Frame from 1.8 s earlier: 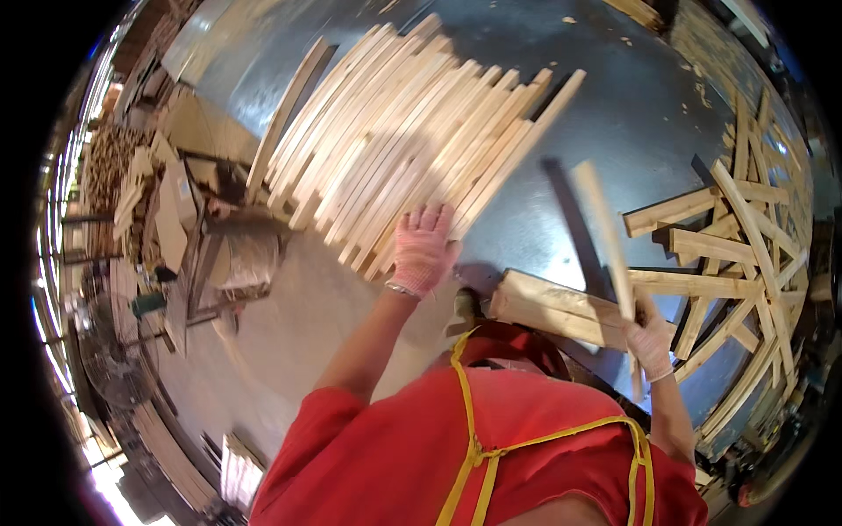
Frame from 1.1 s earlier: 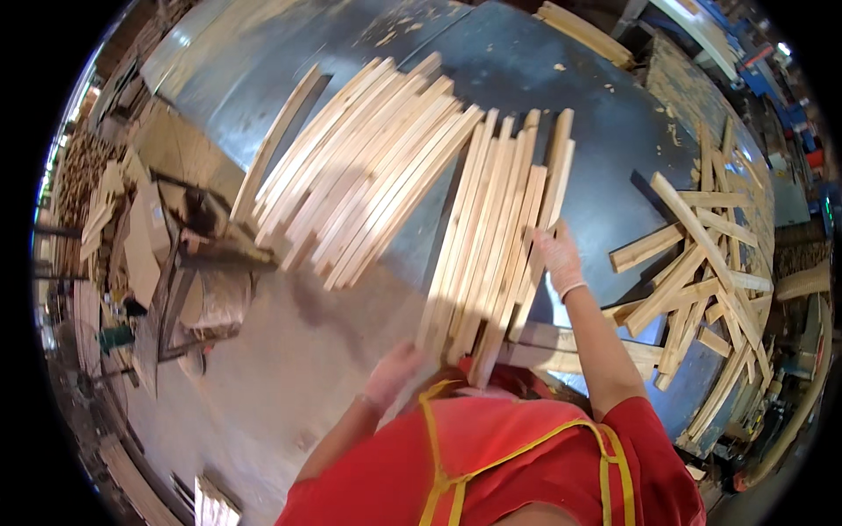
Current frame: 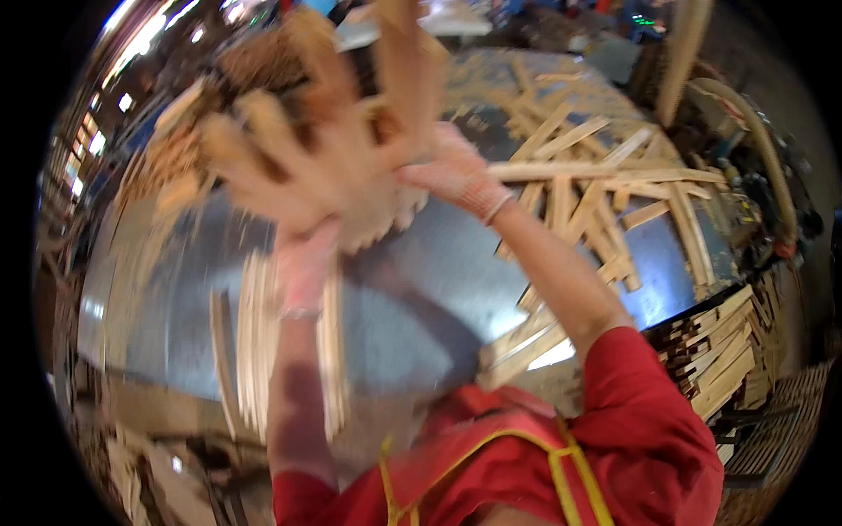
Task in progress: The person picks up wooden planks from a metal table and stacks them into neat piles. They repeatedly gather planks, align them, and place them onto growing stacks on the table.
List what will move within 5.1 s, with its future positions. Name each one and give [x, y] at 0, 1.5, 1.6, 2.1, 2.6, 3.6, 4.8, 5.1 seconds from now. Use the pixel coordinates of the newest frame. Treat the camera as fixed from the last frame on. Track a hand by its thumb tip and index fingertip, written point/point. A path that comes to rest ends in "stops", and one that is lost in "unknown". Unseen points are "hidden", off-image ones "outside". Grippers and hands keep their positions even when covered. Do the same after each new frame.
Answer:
large bundle of wooden planks: [335, 151] [286, 312] [278, 309] [288, 308] stops
pair of wide wooden planks: [529, 347] [529, 347] [529, 347] [529, 347] [563, 349] hidden hidden hidden
small bundle of wooden planks: hidden hidden hidden hidden hidden hidden [427, 243] [400, 258]
left hand: [329, 218]/[317, 202] [321, 380]/[293, 365] [328, 371]/[306, 349] [497, 380]/[499, 332] [518, 378]/[516, 357] [381, 295]/[363, 264] [446, 310]/[410, 284] [415, 296]/[405, 277]
right hand: [399, 176]/[391, 140] [299, 352]/[322, 325] [284, 352]/[290, 335] [580, 336]/[606, 331] [559, 355]/[571, 354] [619, 283]/[626, 278] [446, 254]/[450, 235] [443, 251]/[449, 226]

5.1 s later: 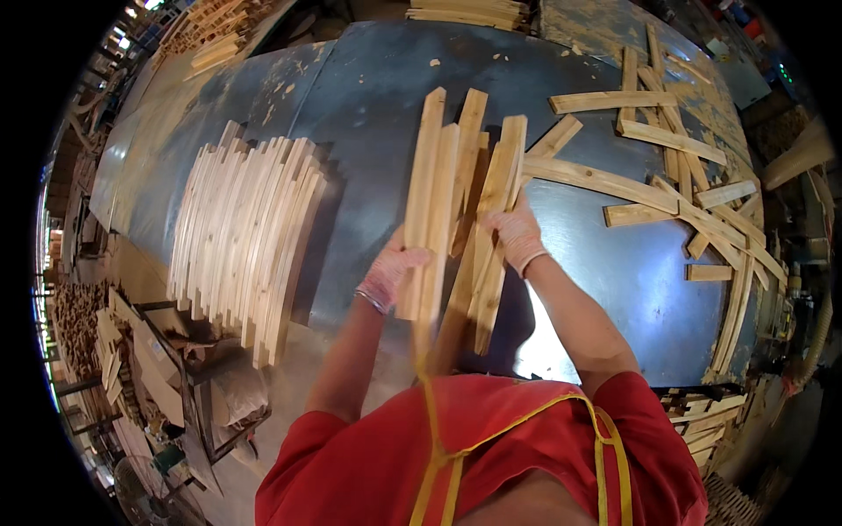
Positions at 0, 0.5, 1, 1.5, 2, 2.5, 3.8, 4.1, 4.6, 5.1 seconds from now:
small bundle of wooden planks: [429, 204] [454, 189] [372, 192] [308, 257] hidden hidden hidden hidden hidden hidden
small bundle of wooden planks: [497, 224] [591, 190] [560, 233] [373, 234] [364, 241] [330, 226] hidden hidden hidden hidden
long curved wooden plank: [625, 188] [625, 188] [625, 188] [625, 188] [469, 234] [487, 241] hidden hidden hidden hidden
curved wooden plank: [546, 145] [546, 145] [546, 145] [546, 145] [546, 145] [546, 145] [546, 145] [546, 145] [512, 212] [440, 227]
flat wooden plank: [647, 213] [647, 213] [647, 213] [647, 213] [647, 213] [647, 213] [647, 213] [647, 213] [628, 254] [447, 234]
left hand: [431, 258]/[428, 225] [462, 279]/[423, 234] [372, 282]/[351, 254] [381, 290]/[348, 258] [374, 283]/[344, 255] [418, 275]/[416, 242] [442, 241]/[424, 225] [431, 224]/[417, 197] [487, 271]/[478, 234] [416, 276]/[401, 245]
right hand: [483, 215]/[501, 182] [584, 190]/[594, 150] [556, 252]/[573, 214] [374, 241]/[386, 213] [486, 227]/[504, 214] [437, 253]/[469, 235] [574, 240]/[578, 234] [638, 236]/[638, 236] [606, 251]/[630, 245] [485, 324]/[481, 308]

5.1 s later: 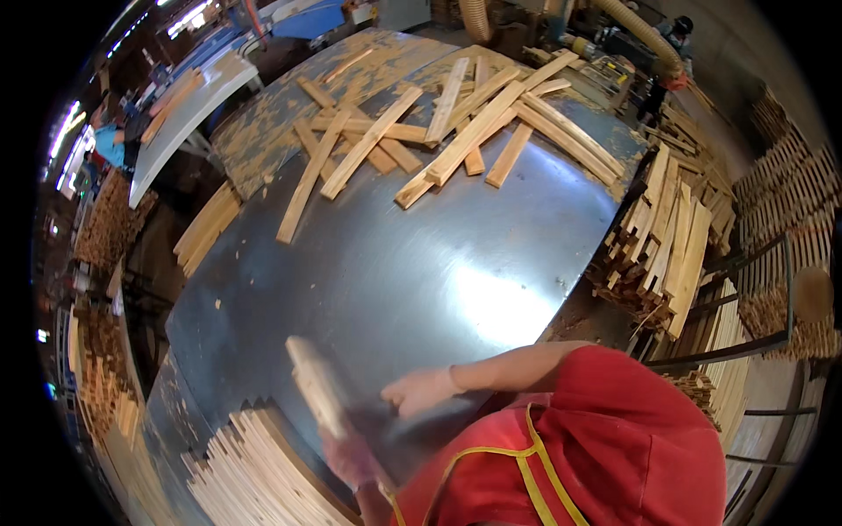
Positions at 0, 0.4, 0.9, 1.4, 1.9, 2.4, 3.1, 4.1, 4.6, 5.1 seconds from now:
bundle of long wooden planks: [467, 138] [467, 138] [483, 127] [459, 226] [370, 369] [319, 428] hidden hidden hidden hidden
curved wooden plank: [571, 135] [571, 135] [548, 123] [503, 215] [403, 345] [328, 421] hidden hidden hidden hidden
long curved wooden plank: [312, 171] [312, 171] [312, 171] [312, 171] [312, 171] [312, 171] [314, 169] [357, 234] [323, 396] [306, 476]
small bundle of wooden planks: [370, 141] [370, 141] [370, 141] [370, 141] [370, 141] [370, 141] [370, 141] [419, 238] [376, 356] [345, 437]
flat wooden plank: hidden hidden hidden hidden hidden hidden hidden hidden [343, 294] [358, 314]
left hand: [353, 432]/[326, 426] [311, 416]/[280, 406] [446, 202]/[424, 164] [477, 336]/[467, 319] [436, 433]/[408, 412] [399, 482]/[360, 483] [312, 242]/[283, 227] [392, 296]/[396, 276] [400, 445]/[368, 443] [381, 523]/[360, 523]
right hand: [406, 416]/[399, 407] [553, 185]/[554, 175] [555, 158]/[563, 133] [506, 244]/[497, 230] [406, 350]/[409, 352] [396, 477]/[395, 471] [410, 135]/[420, 132] [419, 235]/[411, 228] [369, 369]/[364, 326] [363, 354]/[344, 322]

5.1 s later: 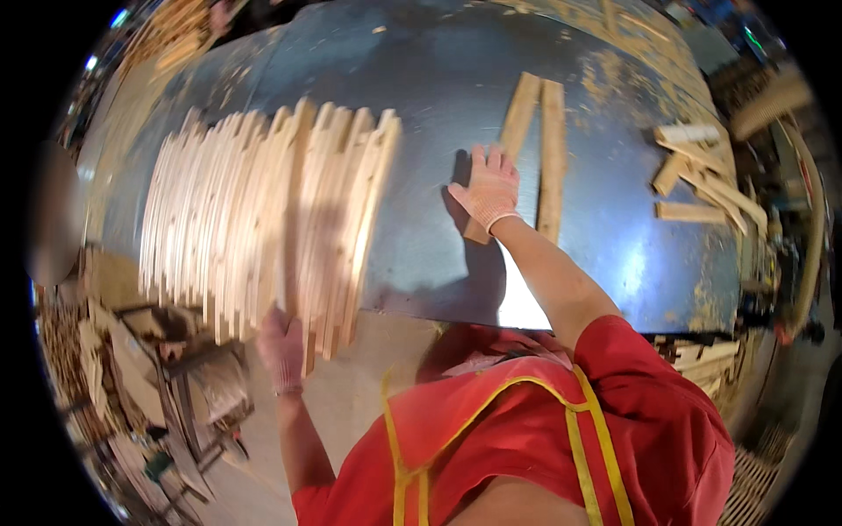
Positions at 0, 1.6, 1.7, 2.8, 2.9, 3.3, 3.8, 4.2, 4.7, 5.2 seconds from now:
flat wooden plank: [504, 155] [378, 252] [379, 250] hidden hidden hidden hidden hidden hidden hidden
flat wooden plank: [551, 160] [575, 205] [561, 209] hidden hidden hidden hidden hidden hidden hidden
flat wooden plank: hidden hidden hidden [626, 212] [607, 217] [512, 177] [343, 266] hidden hidden hidden
long curved wooden plank: hidden [718, 192] [718, 192] [713, 164] [699, 168] [640, 147] [480, 236] [474, 222] hidden hidden
short wooden plank: [691, 212] [691, 212] [691, 212] [691, 212] [691, 212] [691, 212] [691, 212] [691, 212] [645, 222] [592, 195]
pair of long wooden planks: hidden hidden hidden hidden hidden hidden hidden [725, 189] [725, 189] [711, 203]
left hand: [296, 322]/[278, 304] [361, 295]/[336, 266] [364, 292]/[340, 262] [580, 236]/[588, 196] [578, 235]/[583, 197] [485, 256]/[459, 215] [337, 299]/[314, 272] [430, 274]/[416, 240] [589, 252]/[605, 214] [553, 271]/[540, 250]
right hand: [462, 184]/[480, 148] [546, 285]/[543, 262] [528, 296]/[524, 275] [661, 175]/[658, 156] [675, 174]/[675, 153] [643, 189]/[644, 170] [462, 296]/[474, 297] [492, 242]/[482, 214] [661, 205]/[661, 188] [671, 214]/[664, 196]

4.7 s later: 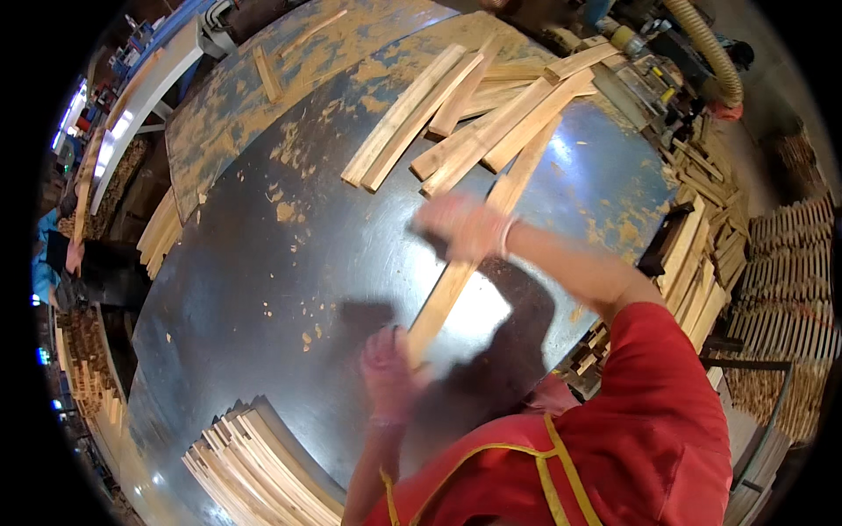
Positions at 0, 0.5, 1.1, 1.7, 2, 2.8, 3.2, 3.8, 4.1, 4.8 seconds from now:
short wooden plank: [460, 263] [359, 353] [306, 487] hidden hidden hidden hidden hidden hidden hidden
pair of long wooden planks: [493, 131] [505, 161] [272, 461] [307, 466] hidden hidden hidden hidden hidden hidden
short wooden plank: hidden [524, 218] [524, 218] [463, 240] [432, 311] [368, 333] [323, 470] hidden hidden hidden
flat wooden plank: hidden hidden [539, 247] [539, 247] [539, 247] [539, 247] [535, 252] [445, 368] [370, 391] [319, 479]
flat wooden plank: hidden hidden [549, 183] [549, 183] [549, 183] [549, 183] [549, 183] [549, 185] [454, 234] [332, 464]
left hand: [425, 367]/[399, 331] [399, 429]/[385, 407] [348, 496]/[313, 499] [331, 465]/[297, 460] [401, 398]/[365, 373] [405, 406]/[384, 398] [350, 482]/[326, 483] [435, 408]/[405, 380] [401, 421]/[381, 408] [368, 477]/[334, 475]
right hand: [454, 233]/[436, 217] [490, 201]/[468, 188] [254, 373]/[242, 338] [449, 273]/[435, 258] [434, 266]/[422, 240] [381, 361]/[383, 340] [504, 291]/[483, 260] [554, 191]/[537, 170] [455, 243]/[452, 212] [337, 416]/[336, 399]

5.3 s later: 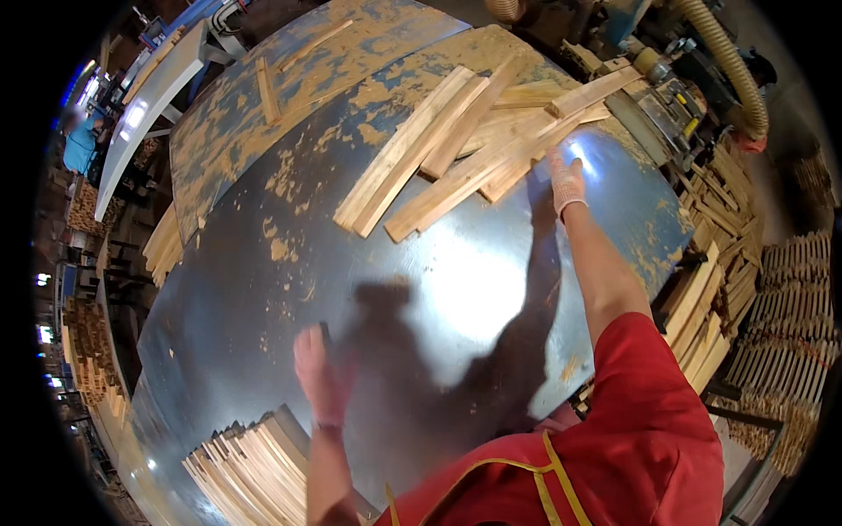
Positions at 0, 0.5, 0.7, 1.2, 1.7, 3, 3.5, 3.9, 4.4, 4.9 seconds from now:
loose bundle of wooden planks: [493, 160] [498, 131] [481, 150] [381, 329] [397, 400] [359, 452] [387, 464] [362, 431] [330, 394] [356, 498]
pale curved wooden plank: [399, 145] [409, 128] [438, 140] [376, 384] [325, 482] hidden hidden hidden hidden hidden
short wooden plank: hidden hidden hidden hidden [386, 192] [386, 192] [386, 192] [386, 192] [391, 206] [368, 424]
left hand: [351, 354]/[320, 328] [413, 135]/[385, 122] [442, 170]/[429, 154] [395, 384]/[351, 374] [359, 484]/[325, 475] [362, 485]/[326, 481] [378, 489]/[344, 482] [397, 426]/[374, 408] [399, 414]/[387, 405] [424, 487]/[396, 461]
right hand: [542, 148]/[573, 160] [539, 120]/[546, 122] [501, 130]/[510, 130] [402, 305]/[398, 251] [452, 361]/[460, 314] [372, 390]/[364, 336] [378, 399]/[369, 372] [410, 412]/[403, 379] [405, 280]/[413, 239] [397, 452]/[388, 420]

